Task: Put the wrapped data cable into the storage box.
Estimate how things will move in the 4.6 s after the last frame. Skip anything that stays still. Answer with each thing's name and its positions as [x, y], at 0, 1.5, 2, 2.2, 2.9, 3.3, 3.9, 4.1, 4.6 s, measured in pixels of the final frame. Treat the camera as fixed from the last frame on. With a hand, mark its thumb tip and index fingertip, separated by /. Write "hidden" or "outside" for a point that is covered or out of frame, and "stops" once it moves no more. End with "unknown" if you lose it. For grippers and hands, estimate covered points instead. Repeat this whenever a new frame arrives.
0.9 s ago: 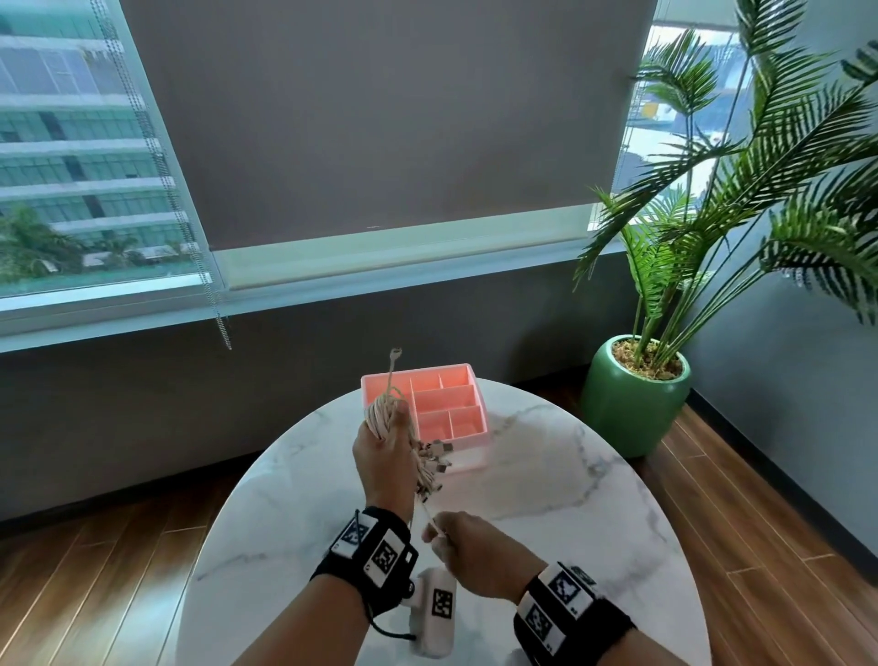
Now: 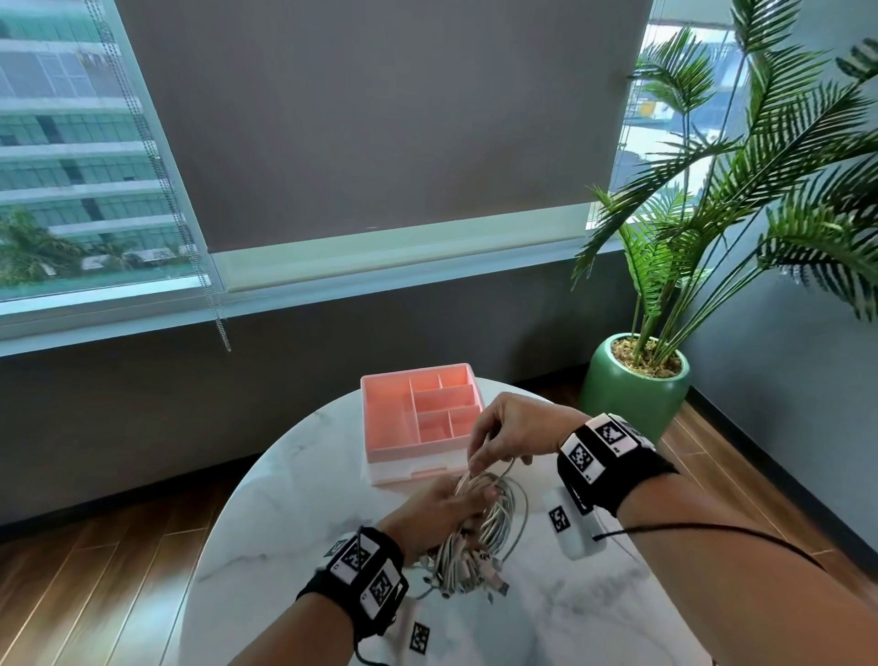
coiled white data cables: [473, 536] [422, 509] [471, 512] [471, 506] [469, 504] [463, 537] [445, 548] [454, 542] [490, 537]
left hand: [498, 492]/[486, 513] [441, 445]/[437, 479] [479, 485]/[462, 498] [474, 467]/[449, 493] [436, 453]/[468, 478] [441, 513]/[444, 511] [435, 509]/[425, 530] [401, 479]/[412, 501] [402, 481]/[365, 464]
right hand: [467, 469]/[469, 463] [435, 517]/[426, 521] [470, 431]/[455, 441] [476, 448]/[456, 451] [482, 472]/[482, 484] [469, 506]/[471, 510] [455, 519]/[456, 530] [470, 518]/[470, 528] [497, 514]/[497, 525]

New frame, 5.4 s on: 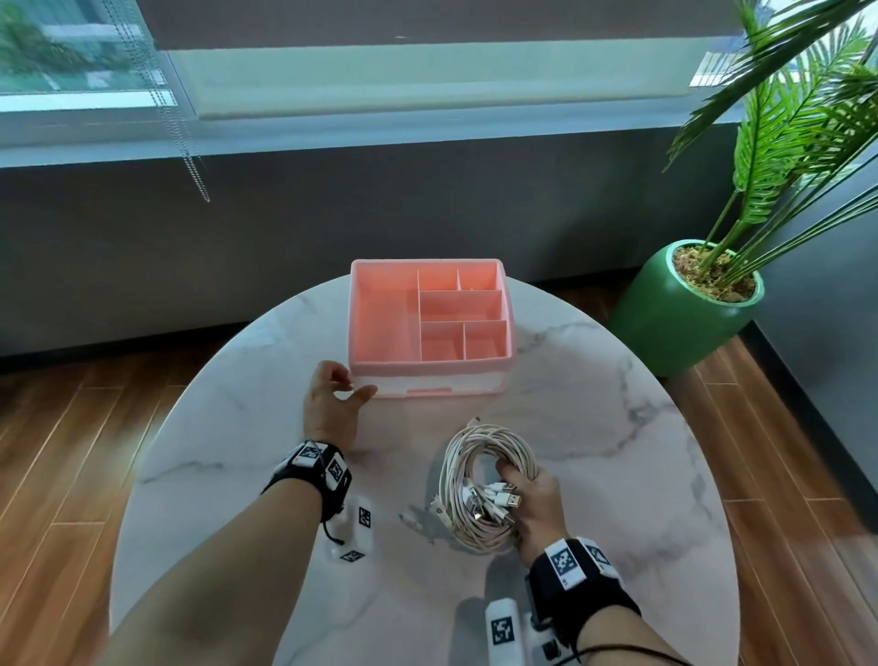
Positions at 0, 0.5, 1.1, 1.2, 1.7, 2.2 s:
coiled white data cables: [484, 485] [482, 490] [478, 423] [462, 387] [428, 420] [430, 422]
translucent storage box drawer: [429, 384] [433, 401] [422, 442] [425, 443] [431, 435] [431, 432]
left hand: [372, 390]/[348, 382] [371, 424]/[357, 415] [363, 485]/[348, 479] stops
right hand: [496, 465]/[493, 467] [493, 468]/[492, 472] [492, 407]/[492, 410] [479, 368]/[479, 369] [449, 403]/[454, 400] [470, 403]/[480, 396]

